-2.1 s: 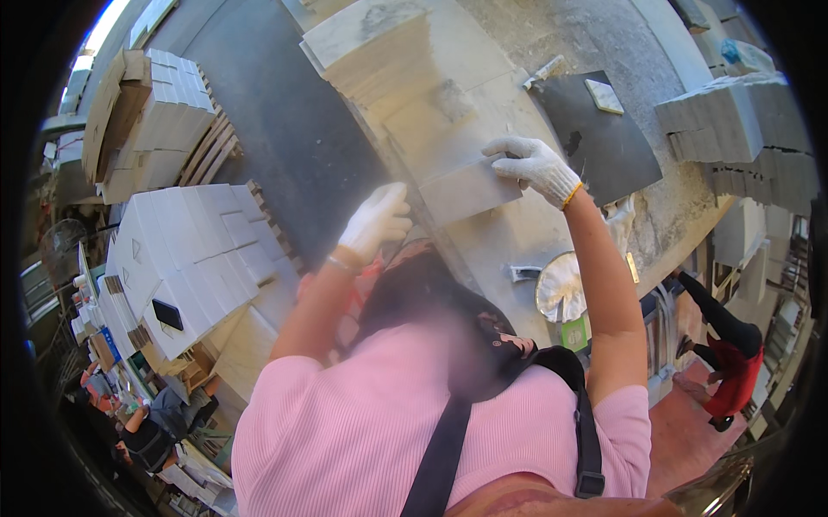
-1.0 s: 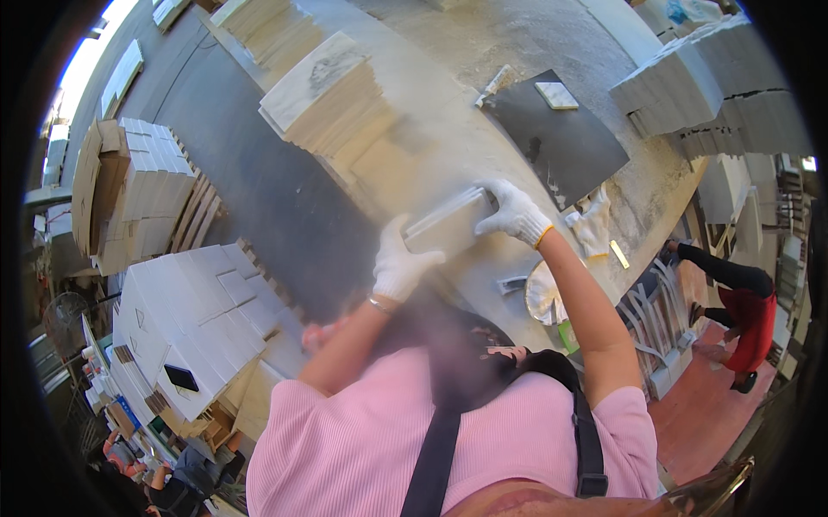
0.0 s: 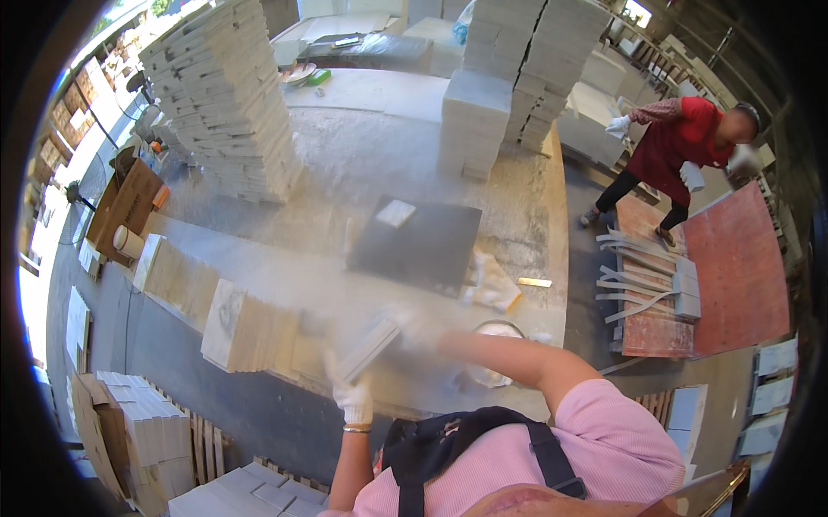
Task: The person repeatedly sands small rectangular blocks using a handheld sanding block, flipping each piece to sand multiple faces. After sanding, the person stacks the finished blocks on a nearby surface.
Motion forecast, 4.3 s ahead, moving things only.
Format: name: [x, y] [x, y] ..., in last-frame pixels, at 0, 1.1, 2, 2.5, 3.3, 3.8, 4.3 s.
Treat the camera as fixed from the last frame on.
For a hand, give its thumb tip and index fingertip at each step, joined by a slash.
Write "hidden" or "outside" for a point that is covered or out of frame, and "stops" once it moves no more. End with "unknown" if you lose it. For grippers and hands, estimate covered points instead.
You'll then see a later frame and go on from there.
small bundle of white marble tiles: [369, 350] [371, 338] [420, 246] [467, 86] [471, 79] stops
left hand: [365, 374]/[326, 351] [358, 367]/[347, 348] [407, 262]/[410, 267] [412, 165]/[430, 166] [402, 263]/[412, 262] [401, 272]/[409, 270] [396, 277]/[401, 272]
right hand: [392, 343]/[376, 319] [396, 337]/[383, 317] [433, 255]/[427, 254] [486, 77]/[480, 84] [482, 67]/[481, 72] [483, 66]/[483, 72] [486, 62]/[485, 72]

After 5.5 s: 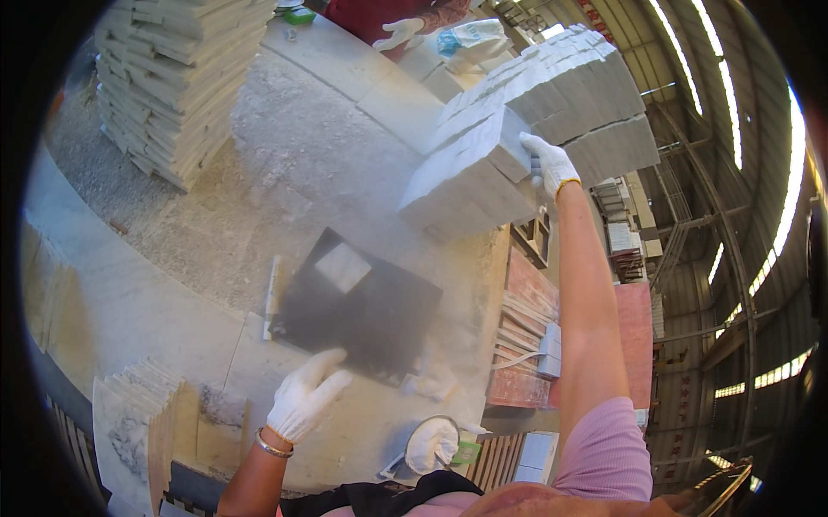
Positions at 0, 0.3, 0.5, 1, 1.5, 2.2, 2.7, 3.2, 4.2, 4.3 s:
left hand: [345, 377]/[338, 357] [351, 373]/[344, 355] [355, 371]/[347, 352] [366, 399]/[354, 374] [410, 468]/[386, 436] [512, 465]/[510, 447] [519, 449]/[507, 434] [530, 403]/[520, 393] [586, 389]/[583, 377] [588, 390]/[585, 379]
right hand: [527, 133]/[526, 145] [544, 132]/[541, 150] [548, 145]/[542, 161] [574, 301]/[566, 292] [551, 434]/[540, 431] outside [477, 503]/[470, 504] [502, 478]/[496, 479] [559, 431]/[559, 431] [565, 422]/[565, 422]

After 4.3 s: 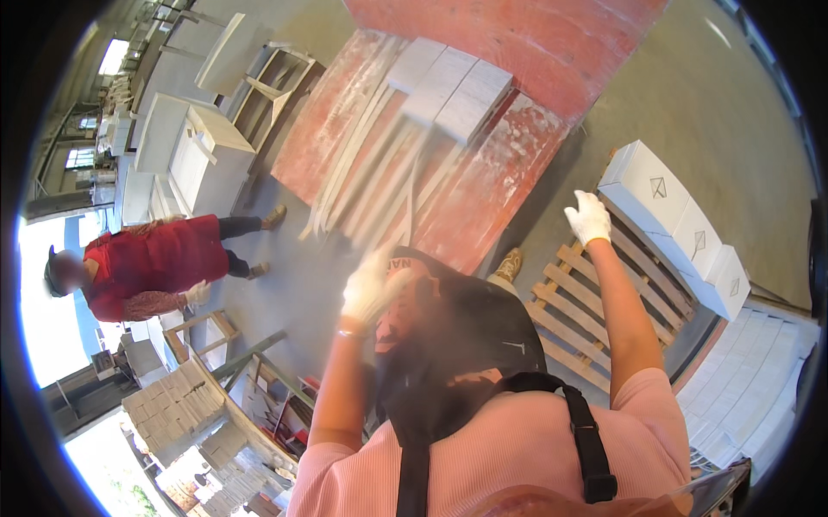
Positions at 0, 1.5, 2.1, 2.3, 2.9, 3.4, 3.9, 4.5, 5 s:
bundle of white marble tiles: hidden [459, 129] [456, 129] [456, 129] [477, 150] [498, 172] stops
left hand: [411, 274]/[392, 243] [452, 150]/[452, 142] [453, 149]/[449, 139] [455, 154]/[450, 143] [451, 164]/[447, 157] [419, 127]/[420, 106] [416, 129]/[426, 108] stops
right hand: [569, 210]/[579, 192] [459, 148]/[463, 123] [457, 145]/[462, 116] [455, 144]/[459, 113] [481, 164]/[479, 136] [502, 187]/[502, 159] stops

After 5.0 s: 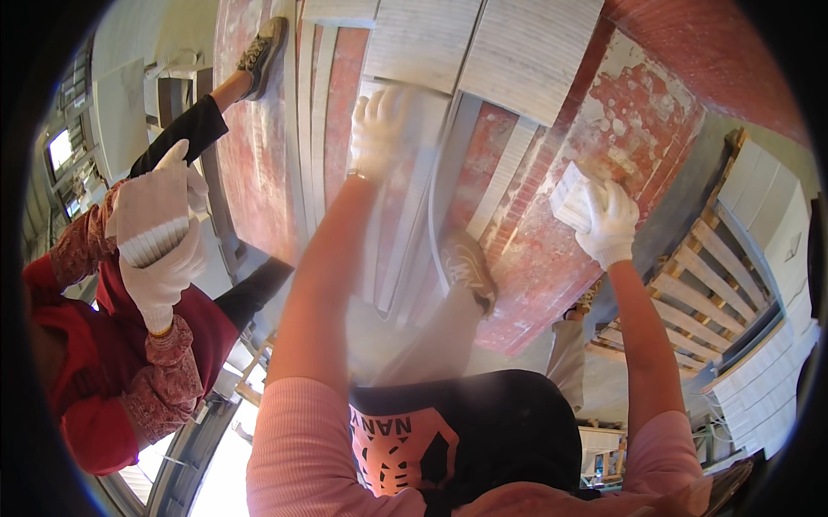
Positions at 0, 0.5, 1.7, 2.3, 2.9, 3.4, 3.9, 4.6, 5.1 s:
bundle of white marble tiles: [578, 199] [579, 200] [582, 195] [641, 413] [573, 469] [476, 482] [450, 494] [442, 489] [448, 502]
thick bundle of white marble tiles: [405, 116] [403, 116] [386, 191] [435, 516] outside [484, 516] [502, 508] [441, 511] [416, 492]
left hand: [406, 128]/[410, 88] [408, 135]/[413, 89] [407, 202]/[388, 161] [431, 516]/[430, 498] outside/[457, 508] [489, 514]/[486, 504] [505, 509]/[501, 498] [440, 509]/[437, 501] [413, 486]/[411, 482]
right hand: [587, 221]/[589, 184] [588, 221]/[588, 184] [593, 218]/[586, 163] [652, 422]/[643, 373] [554, 453]/[552, 411] [474, 485]/[473, 454] [454, 494]/[453, 469] [445, 490]/[443, 470] [453, 509]/[447, 491]

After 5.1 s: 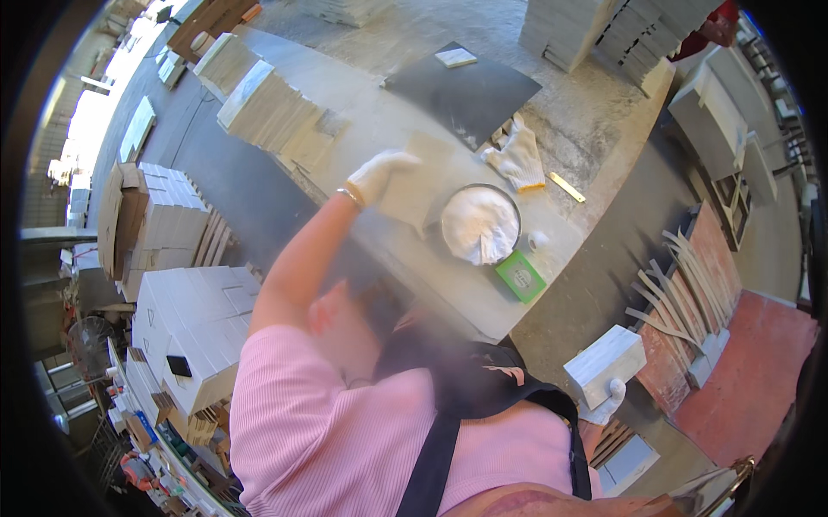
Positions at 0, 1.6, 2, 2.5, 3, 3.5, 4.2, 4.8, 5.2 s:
bundle of white marble tiles: [604, 364] [386, 130] [403, 137] [423, 145] [422, 144] [422, 144] [422, 144] [422, 144] hidden
single grey-veined marble tile: [314, 140] [314, 140] [314, 140] [314, 140] [318, 143] [239, 81] hidden hidden hidden
left hand: [409, 164]/[417, 160] [421, 121]/[441, 130] [425, 108]/[453, 118] [431, 114]/[459, 139] [353, 141]/[335, 117] [270, 96]/[258, 73] [298, 140]/[288, 86] [656, 404]/[671, 372] [677, 379]/[682, 350]
right hand: [614, 386]/[614, 355] [433, 138]/[447, 123] [457, 149]/[468, 161] [478, 159]/[471, 153] [508, 195]/[519, 175] [530, 225]/[536, 203] [607, 356]/[613, 324] [611, 466]/[611, 450] [586, 462]/[583, 463]

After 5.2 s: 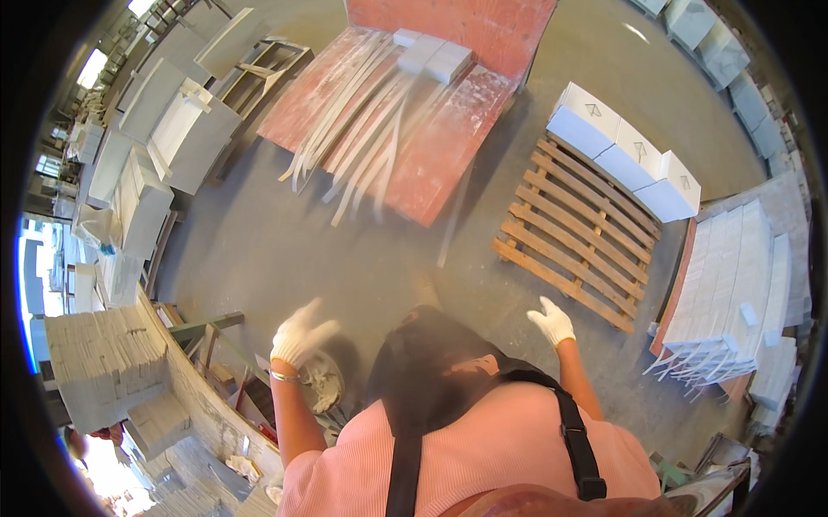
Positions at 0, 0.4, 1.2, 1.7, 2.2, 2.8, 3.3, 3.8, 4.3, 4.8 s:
bundle of white marble tiles: [440, 71] [440, 71] [440, 71] [440, 71] [440, 71] [436, 74] [434, 77] [441, 85] [448, 91] [536, 129]
bundle of white marble tiles: [413, 62] [413, 62] [413, 62] [413, 62] [413, 62] [412, 65] [412, 65] [413, 65] [399, 69] [353, 118]
left hand: [337, 325]/[317, 300] [381, 171]/[373, 142] [361, 98]/[358, 76] [402, 79]/[409, 63] [409, 80]/[417, 69] [410, 82]/[416, 69] [409, 83]/[417, 70] [408, 80]/[415, 66] [396, 87]/[388, 73] [348, 128]/[340, 144]
right hand: [528, 315]/[542, 298] [531, 326]/[544, 322] [488, 81]/[491, 73] [438, 83]/[443, 70] [441, 82]/[441, 72] [440, 87]/[439, 73] [437, 89]/[437, 75] [447, 97]/[444, 84] [448, 105]/[453, 91] [539, 132]/[535, 133]

